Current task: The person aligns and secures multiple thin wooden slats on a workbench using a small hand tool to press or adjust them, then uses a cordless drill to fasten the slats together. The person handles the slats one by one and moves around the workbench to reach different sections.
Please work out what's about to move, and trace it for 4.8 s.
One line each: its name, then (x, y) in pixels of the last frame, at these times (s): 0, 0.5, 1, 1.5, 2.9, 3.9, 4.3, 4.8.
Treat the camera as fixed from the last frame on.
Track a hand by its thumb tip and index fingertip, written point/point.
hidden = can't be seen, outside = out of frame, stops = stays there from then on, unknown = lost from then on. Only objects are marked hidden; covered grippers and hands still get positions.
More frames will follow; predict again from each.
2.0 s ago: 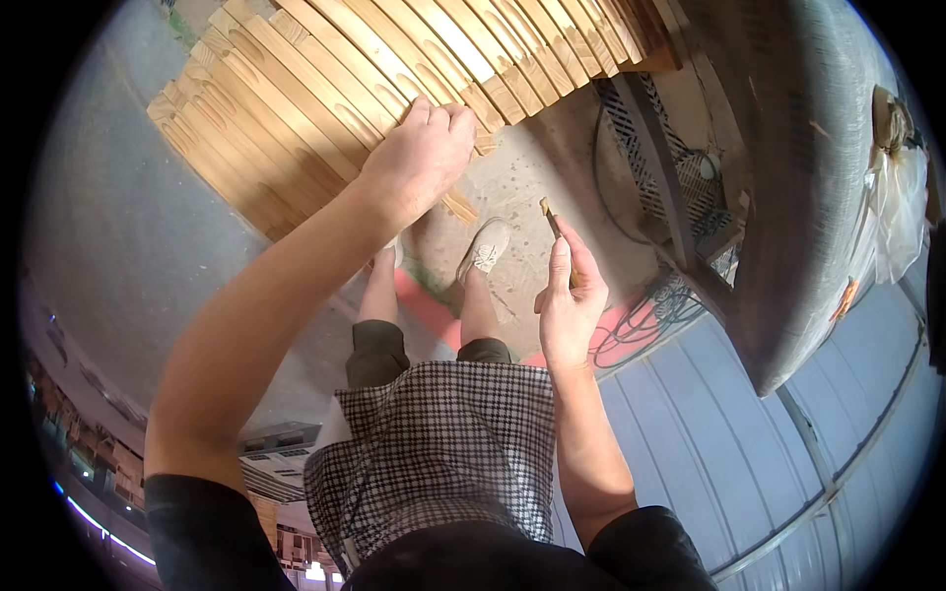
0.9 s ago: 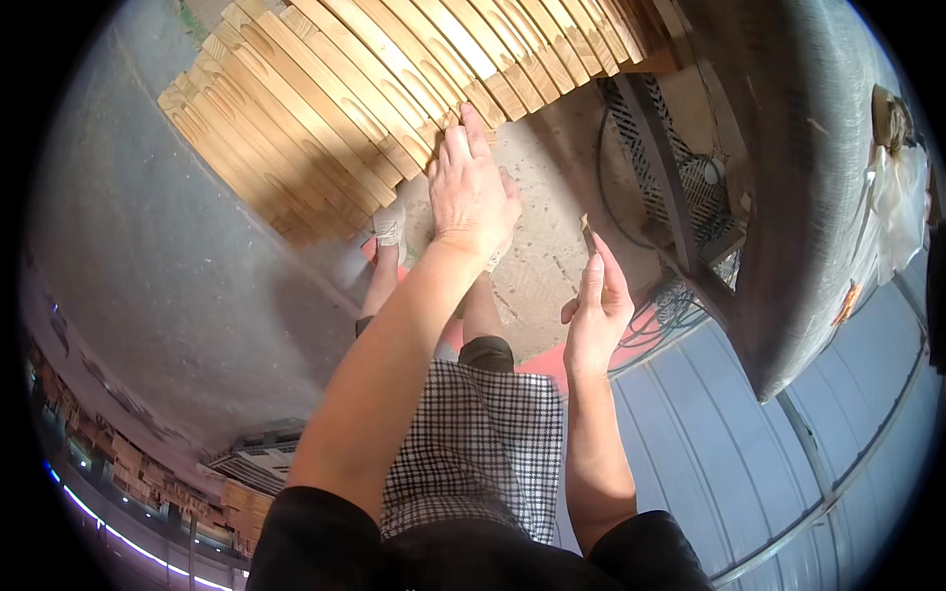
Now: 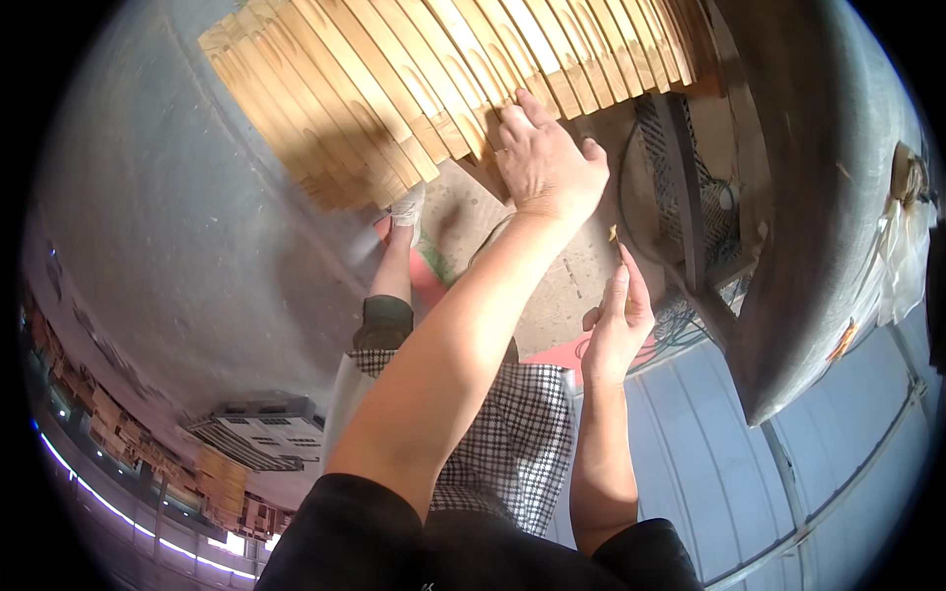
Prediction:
small yellow-handled putty knife: (619, 254) (626, 258) (577, 254) (558, 258) (490, 218) (417, 168) (420, 166) (397, 219)
left hand: (590, 145)/(514, 95) (479, 198)/(471, 140) (449, 225)/(456, 174) (474, 225)/(496, 168) (419, 194)/(412, 136) (354, 142)/(338, 86) (359, 91)/(356, 44) (358, 92)/(349, 41)
right hand: (624, 268)/(617, 250) (629, 273)/(623, 254) (582, 266)/(578, 246) (557, 265)/(554, 246) (489, 231)/(490, 205) (411, 197)/(422, 158) (417, 205)/(423, 156) (398, 236)/(401, 206)

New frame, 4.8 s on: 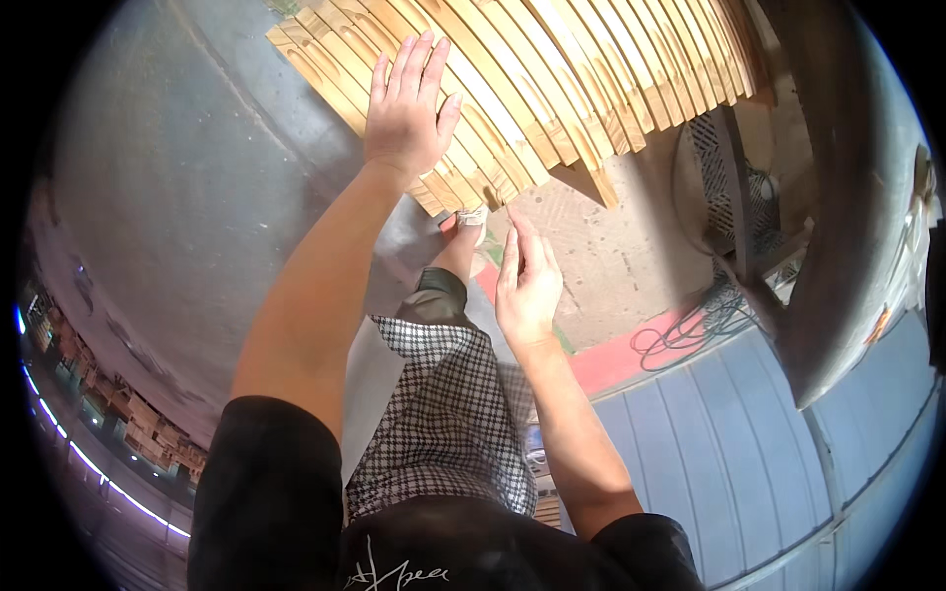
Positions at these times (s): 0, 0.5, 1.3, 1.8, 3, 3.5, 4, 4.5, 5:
small yellow-handled putty knife: (510, 220) (493, 241) (476, 191) (479, 182) (494, 181) (455, 191) (460, 219) (489, 236) (494, 241)
left hand: (457, 94)/(448, 42) (459, 88)/(448, 36) (466, 93)/(450, 40) (470, 93)/(456, 39) (465, 91)/(454, 40) (454, 98)/(444, 46) (446, 98)/(449, 59) (439, 211)/(455, 169) (435, 207)/(452, 176)
right hand: (511, 237)/(512, 207) (490, 256)/(496, 233) (464, 213)/(482, 183) (476, 210)/(482, 178) (494, 213)/(497, 180) (456, 220)/(462, 189) (454, 234)/(463, 206) (486, 245)/(496, 225) (489, 251)/(498, 234)

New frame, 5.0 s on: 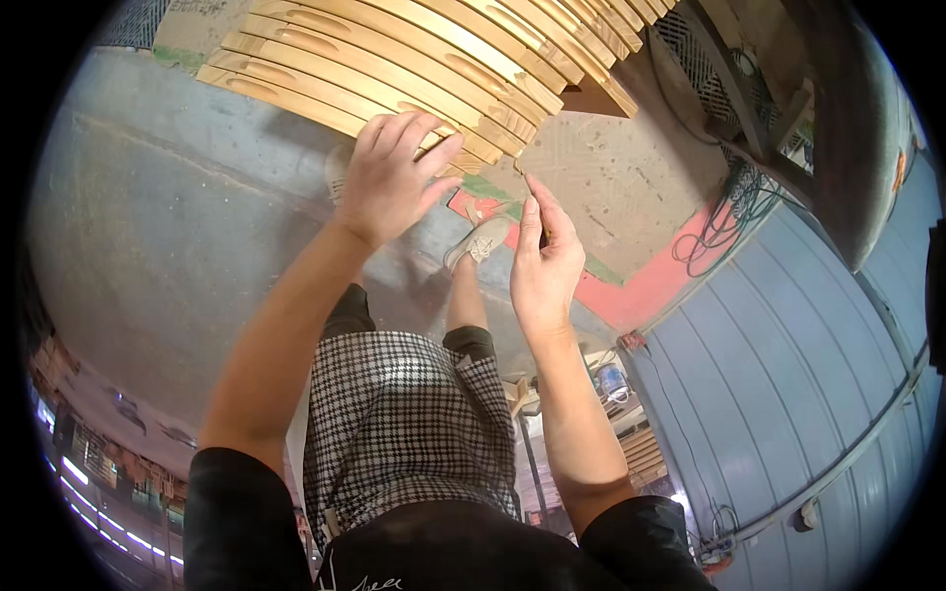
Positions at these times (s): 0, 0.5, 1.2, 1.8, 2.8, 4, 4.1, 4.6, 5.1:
small yellow-handled putty knife: (529, 191) (525, 196) (453, 172) (429, 172) (255, 107) (295, 72) (283, 61) (292, 59) (344, 80)
left hand: (452, 178)/(459, 139) (430, 149)/(449, 130) (383, 166)/(399, 115) (376, 180)/(390, 126) (235, 76)/(239, 53) (272, 101)/(259, 38) (274, 101)/(260, 38) (277, 101)/(263, 37) (288, 108)/(280, 48)
right hand: (530, 202)/(530, 183) (526, 211)/(528, 189) (453, 200)/(453, 161) (434, 204)/(428, 167) (255, 136)/(256, 92) (296, 102)/(295, 59) (289, 87)/(285, 50) (308, 78)/(297, 57) (346, 99)/(343, 73)

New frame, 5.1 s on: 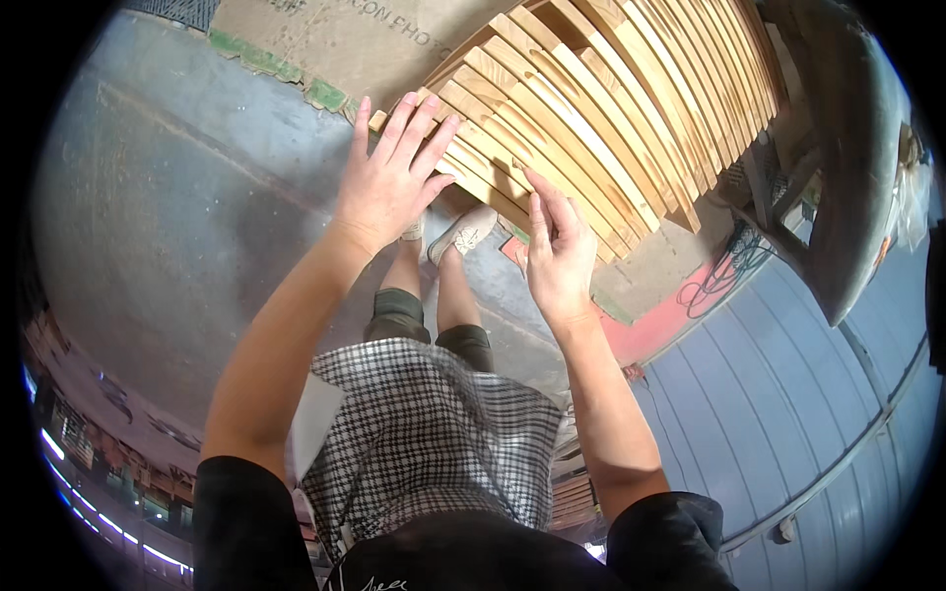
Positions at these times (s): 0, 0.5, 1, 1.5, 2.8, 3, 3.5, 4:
small yellow-handled putty knife: (531, 183) (527, 178) (528, 193) (499, 137) (545, 221) (551, 220) (496, 231) (491, 272)
left hand: (449, 177)/(459, 119) (461, 181)/(478, 114) (451, 175)/(485, 120) (440, 154)/(478, 94) (427, 142)/(469, 118) (432, 141)/(476, 117) (413, 148)/(488, 138) (420, 118)/(475, 114)
right hand: (532, 203)/(529, 176) (530, 195)/(525, 173) (532, 206)/(528, 185) (507, 148)/(499, 138) (555, 227)/(537, 215) (560, 226)/(545, 212) (508, 238)/(495, 220) (499, 288)/(487, 262)

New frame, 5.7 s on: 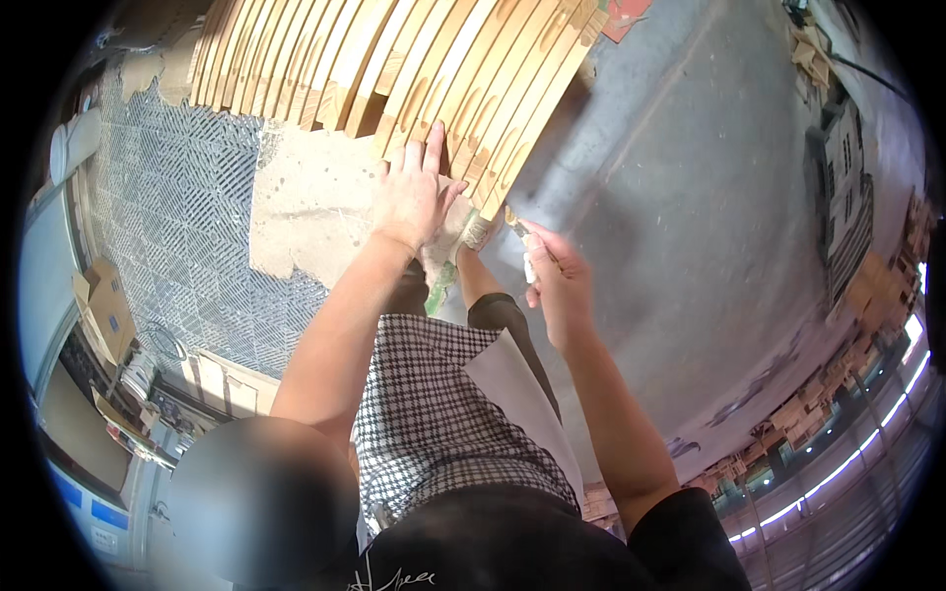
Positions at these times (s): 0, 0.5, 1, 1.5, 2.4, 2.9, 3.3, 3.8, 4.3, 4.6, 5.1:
small yellow-handled putty knife: (523, 233) (429, 160) (432, 148) (440, 147) (477, 219) (518, 239) (521, 248) (520, 243) (420, 164) (400, 108) (399, 114)
left hand: (458, 186)/(432, 124) (408, 196)/(396, 146) (407, 193)/(405, 132) (410, 192)/(413, 131) (414, 188)/(404, 127) (446, 202)/(469, 141) (442, 209)/(469, 149) (451, 205)/(474, 148) (365, 184)/(356, 126) (378, 178)/(369, 119) (384, 176)/(377, 112)
right hand: (530, 239)/(517, 224) (429, 180)/(427, 154) (430, 173)/(426, 149) (440, 174)/(437, 149) (472, 222)/(475, 203) (508, 242)/(511, 224) (513, 246)/(516, 231) (515, 251)/(514, 232) (415, 166)/(415, 141) (400, 137)/(396, 108) (400, 149)/(400, 109)

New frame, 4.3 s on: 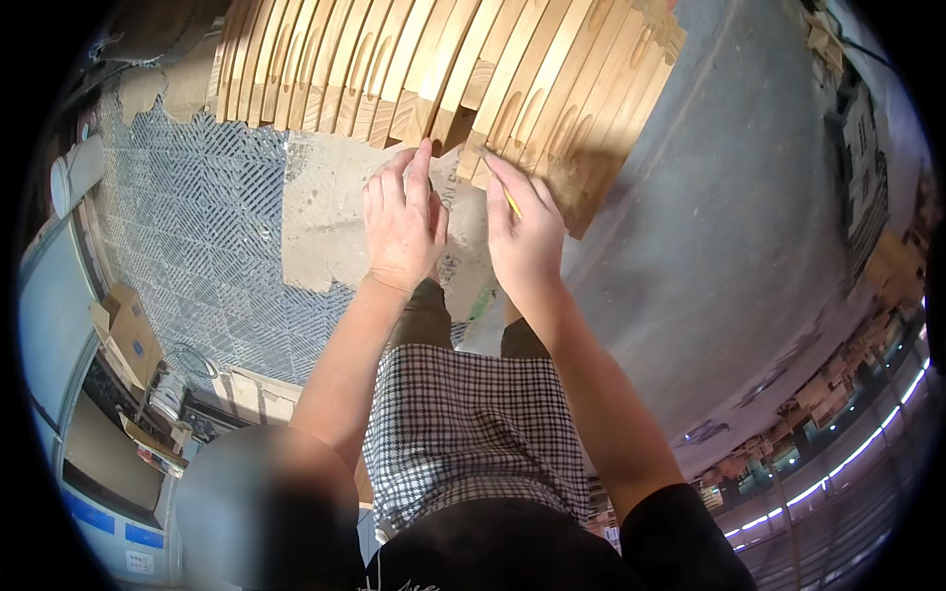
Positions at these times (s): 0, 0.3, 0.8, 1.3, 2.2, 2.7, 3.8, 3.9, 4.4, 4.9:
small yellow-handled putty knife: (500, 183) (469, 121) (466, 127) (512, 75) (500, 100) (461, 132) (459, 116) (464, 120) (450, 121) (449, 124)
left hand: (431, 202)/(423, 141) (445, 195)/(438, 134) (451, 192)/(446, 126) (455, 195)/(445, 129) (442, 170)/(419, 109) (438, 177)/(418, 116) (429, 187)/(435, 118) (421, 189)/(413, 126) (391, 157)/(414, 87) (395, 154)/(429, 89)
right hand: (496, 186)/(492, 158) (471, 153)/(465, 121) (470, 165)/(467, 122) (523, 114)/(517, 77) (511, 130)/(500, 92) (458, 172)/(448, 123) (474, 136)/(466, 113) (463, 123)/(460, 110) (446, 121)/(451, 114) (441, 126)/(452, 121)

